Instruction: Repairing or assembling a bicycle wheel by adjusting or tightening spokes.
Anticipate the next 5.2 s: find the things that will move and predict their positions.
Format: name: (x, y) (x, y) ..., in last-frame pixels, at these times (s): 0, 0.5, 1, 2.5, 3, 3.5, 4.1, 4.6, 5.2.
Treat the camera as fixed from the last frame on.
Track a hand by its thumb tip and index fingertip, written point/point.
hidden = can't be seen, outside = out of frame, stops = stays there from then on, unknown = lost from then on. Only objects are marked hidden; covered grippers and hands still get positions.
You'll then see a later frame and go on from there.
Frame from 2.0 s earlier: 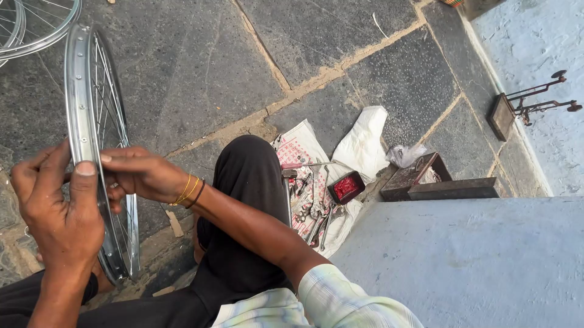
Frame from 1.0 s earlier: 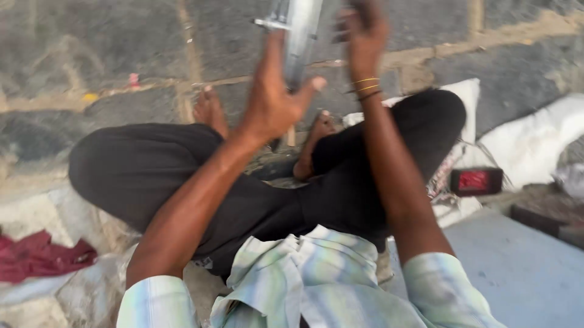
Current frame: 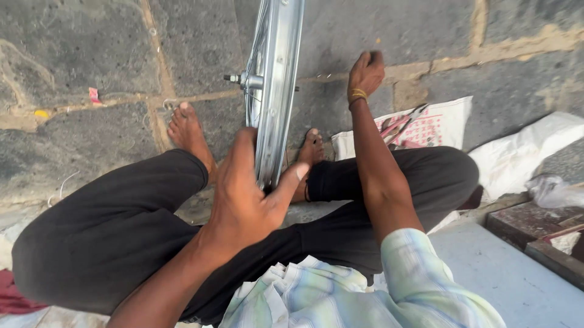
silver spoked bicycle wheel: (269, 82) (248, 160) (246, 182) (280, 160) (243, 107) (182, 131) (279, 168) (279, 162) (250, 143)
left hand: (301, 167)/(271, 140) (318, 201)/(287, 181) (316, 206)/(297, 187) unknown
right hand: (368, 51)/(368, 56) (304, 218)/(307, 210) (292, 217)/(301, 209) (229, 193)/(195, 179) (182, 127)/(166, 125) (182, 129)/(190, 91) (278, 174)/(266, 149) (285, 177)/(273, 146) (320, 99)/(327, 95)

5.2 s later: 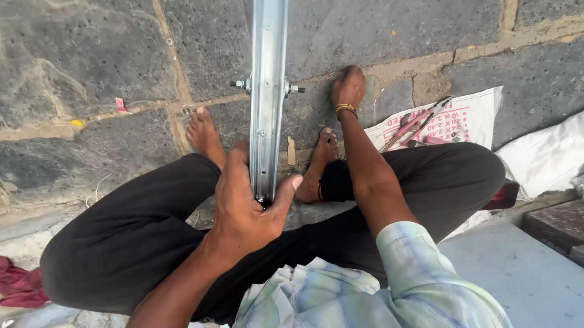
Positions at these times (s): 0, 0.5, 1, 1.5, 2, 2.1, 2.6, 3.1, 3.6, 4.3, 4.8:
silver spoked bicycle wheel: (267, 87) (270, 109) (239, 174) (244, 163) (250, 163) (249, 160) (257, 156) (271, 105) (277, 76) (255, 167) (240, 212)
left hand: (296, 179)/(266, 148) (315, 189)/(277, 148) (320, 197)/(284, 174) (297, 192)/(278, 171) (237, 202)/(224, 169) (234, 200)/(221, 162) (238, 200)/(223, 158) (292, 167)/(254, 132) (300, 172)/(269, 144) (309, 218)/(283, 197) (310, 231)/(287, 216)
right hand: (341, 76)/(348, 71) (365, 58)/(367, 56) (290, 208)/(275, 185) (315, 167)/(320, 143) (252, 170)/(228, 150) (249, 171)/(223, 145) (252, 189)/(221, 144) (350, 81)/(351, 76) (340, 81)/(345, 81) (334, 163)/(328, 155) (286, 252)/(277, 239)

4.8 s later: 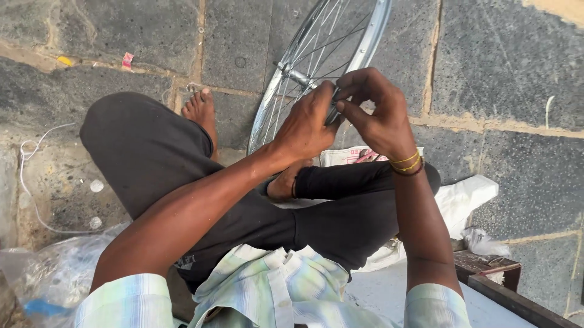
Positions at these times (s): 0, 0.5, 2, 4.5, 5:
silver spoked bicycle wheel: (310, 77) (351, 45) (335, 47) hidden (304, 56)
left hand: (342, 117)/(334, 96) (332, 97)/(334, 72) (342, 59)/(329, 45) unknown
right hand: (340, 105)/(344, 84) (335, 87)/(348, 51) (315, 69)/(296, 44) (390, 227)/(394, 225) (435, 208)/(442, 204)

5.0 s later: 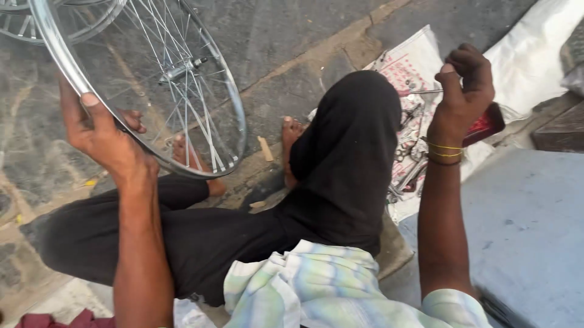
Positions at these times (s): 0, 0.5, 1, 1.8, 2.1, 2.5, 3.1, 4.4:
silver spoked bicycle wheel: (160, 77) (129, 69) (196, 5) (172, 56) (135, 117) (134, 168) (217, 152) (219, 138)
round metal spoke key: hidden hidden hidden hidden hidden hidden (351, 125) (230, 195)
left hand: (81, 94)/(59, 77) (90, 130)/(89, 126) (193, 123)/(203, 115) (183, 110)/(181, 111) (111, 156)/(80, 164) (167, 203)/(124, 193) (215, 188)/(197, 169) (201, 188)/(202, 168)
right hand: (446, 67)/(454, 54) (422, 159)/(418, 157) (405, 158)/(408, 157) (356, 142)/(358, 138) (326, 134)/(327, 118) (406, 83)/(404, 68) (351, 142)/(357, 119) (238, 184)/(231, 188)

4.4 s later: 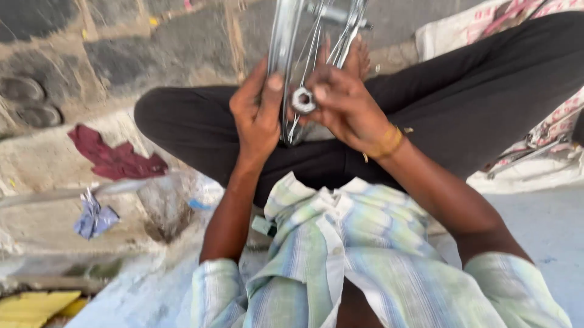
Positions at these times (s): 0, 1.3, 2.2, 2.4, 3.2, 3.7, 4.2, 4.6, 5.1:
silver spoked bicycle wheel: (319, 23) (295, 28) (293, 26) (291, 27) (295, 8) (298, 4) (292, 10) (307, 10) (302, 9)
round metal spoke key: (304, 99) (289, 120) (283, 98) (259, 61) (235, 63) (234, 62) (235, 71) (254, 49) (243, 78)
left hand: (276, 77)/(280, 52) (265, 111)/(284, 115) (243, 116)/(240, 104) (218, 68)/(211, 53) (206, 65)/(213, 64) (208, 62)/(211, 52) (204, 67)/(209, 61) (224, 57)/(237, 72) (223, 83)/(228, 79)
right hand: (319, 91)/(307, 91) (289, 140)/(293, 113) (284, 118)/(291, 92) (264, 76)/(263, 43) (248, 88)/(230, 48) (245, 58)/(237, 38) (235, 86)/(226, 60) (259, 56)/(259, 35) (247, 87)/(242, 61)

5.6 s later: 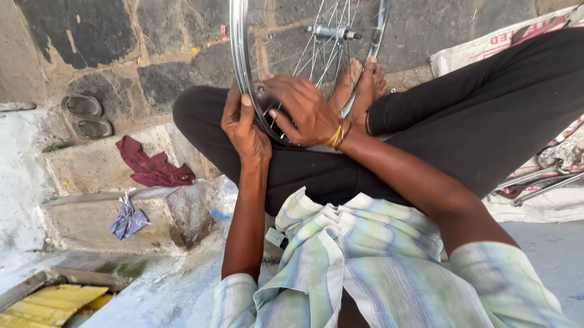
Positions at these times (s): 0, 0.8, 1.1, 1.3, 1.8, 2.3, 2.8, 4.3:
silver spoked bicycle wheel: (318, 35) (321, 33) (318, 33) (320, 31) (345, 4) outside hidden (306, 40)
round metal spoke key: (261, 90) (261, 88) (259, 81) (280, 73) (279, 73) (264, 80) (251, 86) (274, 81)
left hand: (246, 95)/(245, 81) (239, 94)/(245, 88) (227, 67)/(240, 77) (236, 84)/(250, 93) (256, 95)/(263, 94) (271, 34)/(258, 30) unknown
right hand: (271, 110)/(266, 79) (263, 106)/(266, 88) (262, 99)/(266, 82) (279, 94)/(285, 71) (306, 79)/(280, 77) (238, 107)/(225, 89) (252, 101)/(245, 67) (267, 99)/(271, 87)

